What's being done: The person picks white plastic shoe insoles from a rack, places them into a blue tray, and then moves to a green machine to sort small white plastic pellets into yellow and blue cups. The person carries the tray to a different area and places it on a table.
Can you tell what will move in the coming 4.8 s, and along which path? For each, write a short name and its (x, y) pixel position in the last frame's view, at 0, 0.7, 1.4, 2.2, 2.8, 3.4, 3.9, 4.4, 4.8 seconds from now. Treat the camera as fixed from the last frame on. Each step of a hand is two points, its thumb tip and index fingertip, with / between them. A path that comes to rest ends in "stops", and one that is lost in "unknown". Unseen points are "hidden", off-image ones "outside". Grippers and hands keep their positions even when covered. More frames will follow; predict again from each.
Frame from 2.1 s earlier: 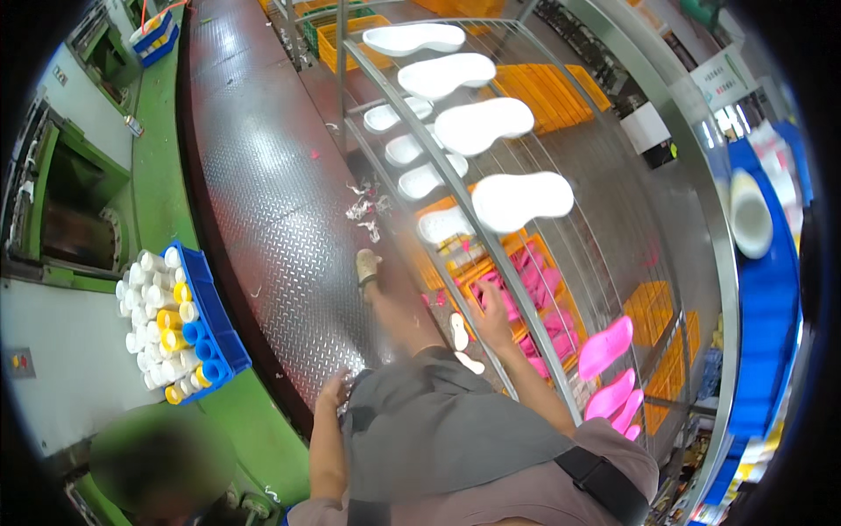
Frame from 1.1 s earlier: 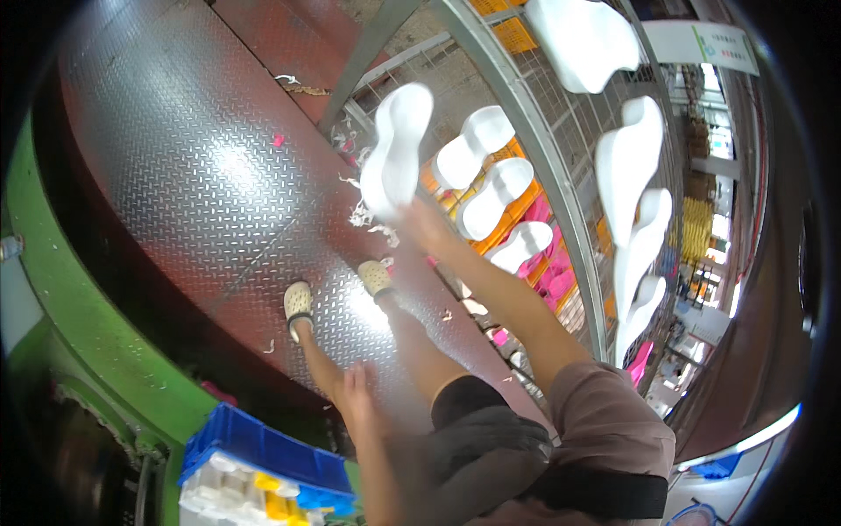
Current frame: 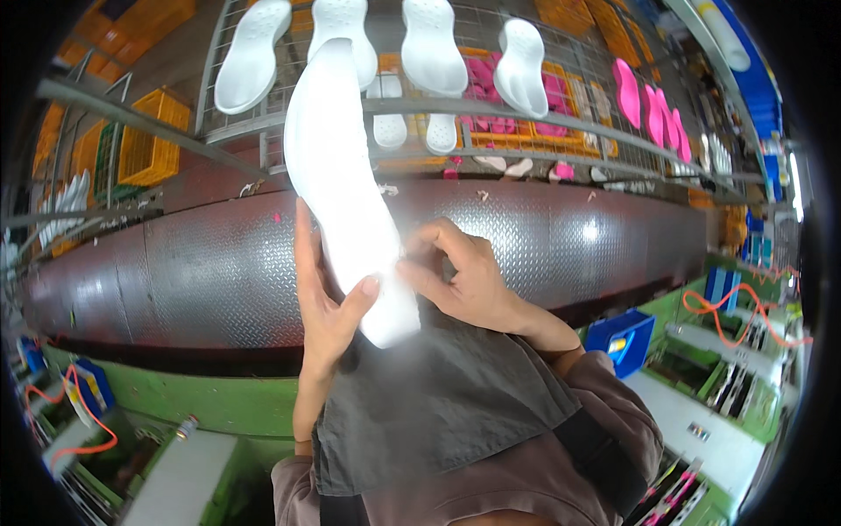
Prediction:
white shoe insole: (347, 197) (330, 225) (329, 218) (419, 243) (406, 235) (451, 315) (452, 322) (458, 328) (461, 314)
left hand: (380, 275)/(307, 200) (323, 295)/(320, 204) (307, 245)/(364, 244) (422, 272)/(406, 224) (423, 203)/(420, 220) (446, 307)/(445, 263) (451, 318)/(455, 285) (443, 353)/(466, 291) (460, 342)/(466, 268)
right hand: (400, 272)/(411, 250) (337, 321)/(359, 306) (314, 321)/(318, 320) (386, 317)/(401, 326) (378, 365)/(393, 372) (438, 332)/(439, 337) (530, 390)/(528, 388) (517, 339)/(502, 353) (524, 317)/(512, 332)

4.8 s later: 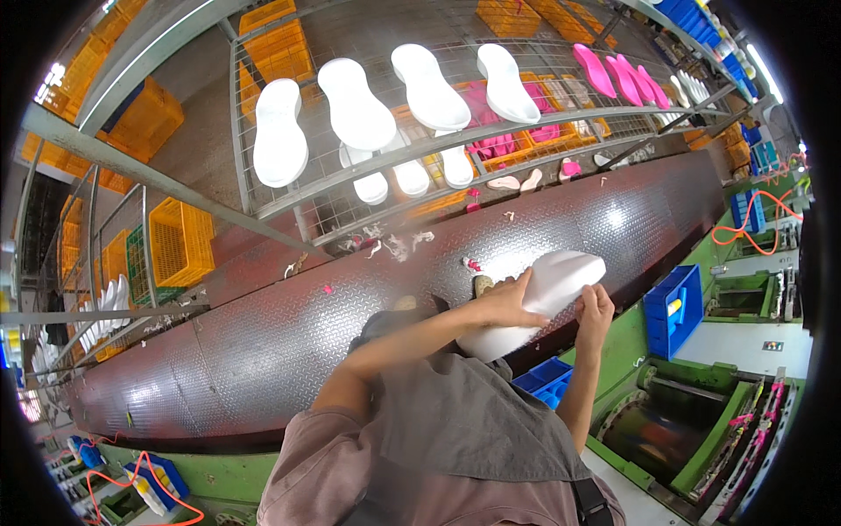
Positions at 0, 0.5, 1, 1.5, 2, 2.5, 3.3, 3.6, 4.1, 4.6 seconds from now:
white shoe insole: (536, 300) (522, 297) (518, 271) (487, 253) (426, 277) (342, 231) (341, 197) stops
left hand: (543, 326)/(525, 264) (526, 311)/(511, 260) (524, 302)/(492, 235) (492, 278)/(472, 233) (423, 289)/(421, 281) (337, 246)/(336, 245) (345, 300)/(347, 305) (407, 240)/(407, 246) (517, 184)/(516, 190) (618, 153)/(614, 155)
right hand: (588, 284)/(583, 300) (557, 301)/(563, 312) (557, 268)/(558, 273) (623, 253)/(626, 262) (436, 296)/(442, 295) (525, 325)/(528, 325) (494, 353)/(495, 354) (510, 324)/(507, 328) (618, 245)/(612, 247) (708, 242)/(708, 250)

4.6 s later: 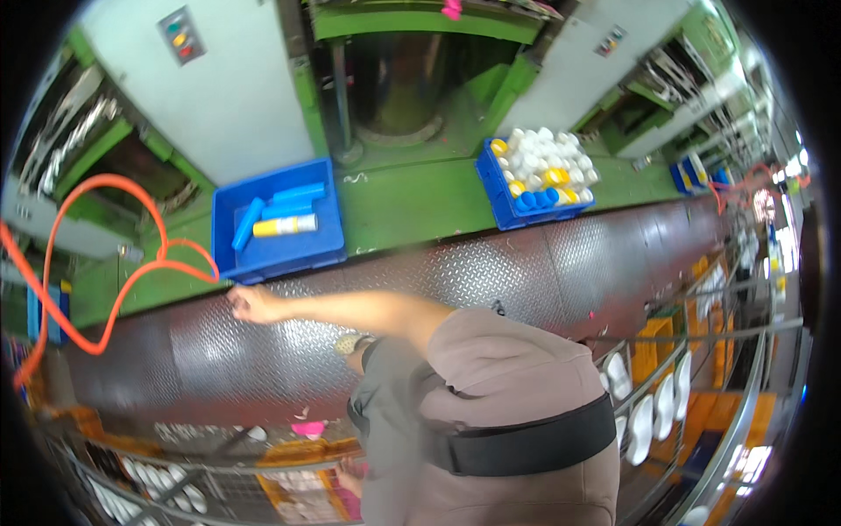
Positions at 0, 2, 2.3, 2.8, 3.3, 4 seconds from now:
left hand: (347, 456)/(352, 453) (702, 116)/(701, 107) (717, 142)/(718, 137) (745, 181)/(743, 187) (751, 196)/(757, 195) (735, 194)/(735, 196)
right hand: (234, 316)/(232, 299) (598, 248)/(595, 251) (598, 188)/(595, 178) (567, 166)/(558, 153) (557, 160)/(548, 150) (533, 153)/(525, 143)

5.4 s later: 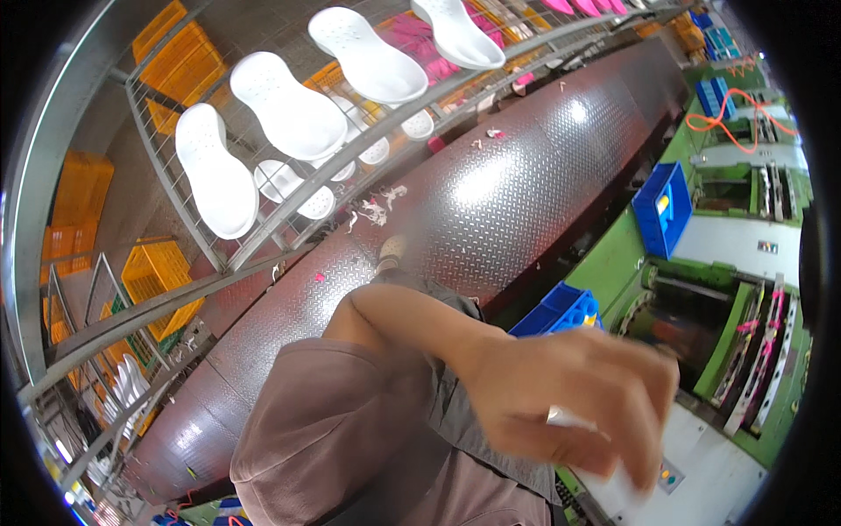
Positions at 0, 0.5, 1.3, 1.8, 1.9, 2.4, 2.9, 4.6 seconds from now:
left hand: (598, 484)/(629, 472) (373, 195)/(336, 159) (291, 208)/(264, 185) (417, 328)/(414, 320) (407, 324)/(403, 316) (370, 320)/(364, 318) (480, 317)/(476, 317) (548, 418)/(534, 418)
right hand: (514, 372)/(529, 370) (479, 337)/(484, 331) (477, 356)/(479, 351) (489, 379)/(492, 372) (490, 383)/(497, 377) (503, 401)/(501, 395) (540, 411)/(541, 412) (555, 430)/(556, 429)

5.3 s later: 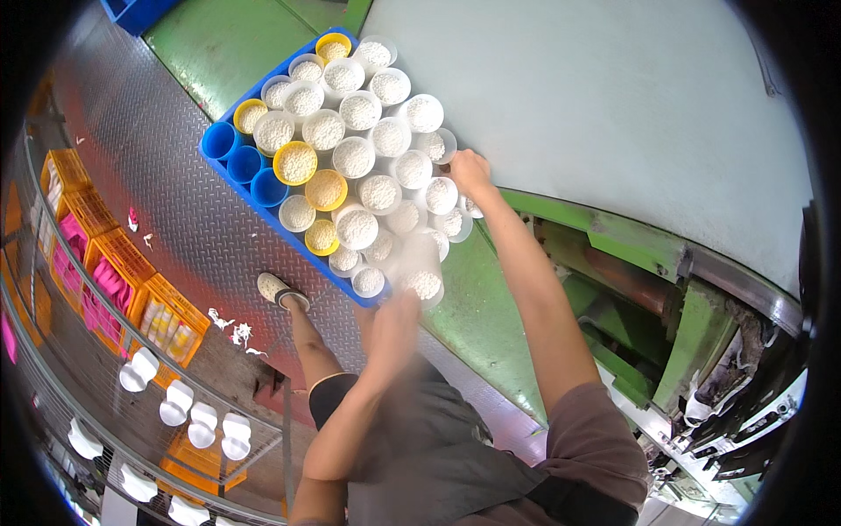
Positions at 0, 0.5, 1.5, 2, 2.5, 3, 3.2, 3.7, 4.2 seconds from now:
translucent cup of white pellets: (422, 274) (432, 253) (464, 216) (477, 200) stops
left hand: (410, 293)/(409, 316) (423, 273)/(421, 293) (476, 175)/(489, 179) (516, 235)/(506, 222) (420, 275)/(417, 271) (350, 240)/(334, 226) (348, 231)/(337, 216) (341, 236)/(333, 221) (342, 236)/(334, 220)
right hand: (443, 173)/(446, 168) (454, 160)/(453, 157) (500, 279)/(497, 275) (525, 278)/(526, 272) (423, 176)/(427, 174) (479, 222)/(490, 218) (441, 222)/(440, 212) (391, 219)/(376, 209) (399, 215)/(397, 213)

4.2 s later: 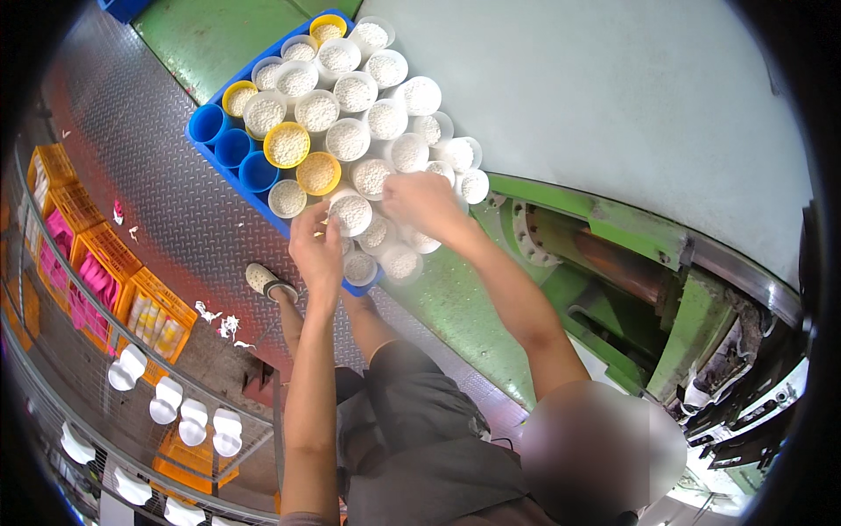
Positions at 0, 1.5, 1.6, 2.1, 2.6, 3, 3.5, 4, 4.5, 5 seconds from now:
translucent cup of white pellets: (419, 96) (419, 96) (419, 96) (419, 96) (420, 98) (427, 77) (384, 88) (323, 96) (321, 134) (309, 148)
left hand: (333, 222)/(326, 206) (389, 147)/(390, 138) (386, 137)/(388, 133) (408, 102)/(399, 97) (397, 96)/(392, 98) (385, 73)/(376, 79) (336, 87)/(330, 105) (277, 95)/(274, 110) (283, 147)/(285, 154) (288, 168)/(286, 169)
right hand: (393, 201)/(390, 198) (444, 108)/(447, 105) (470, 148)/(473, 142) (433, 117)/(432, 112) (457, 120)/(459, 116) (478, 217)/(479, 214) (469, 224)/(469, 221) (466, 211)/(464, 207) (496, 198)/(495, 198) (412, 108)/(416, 106)

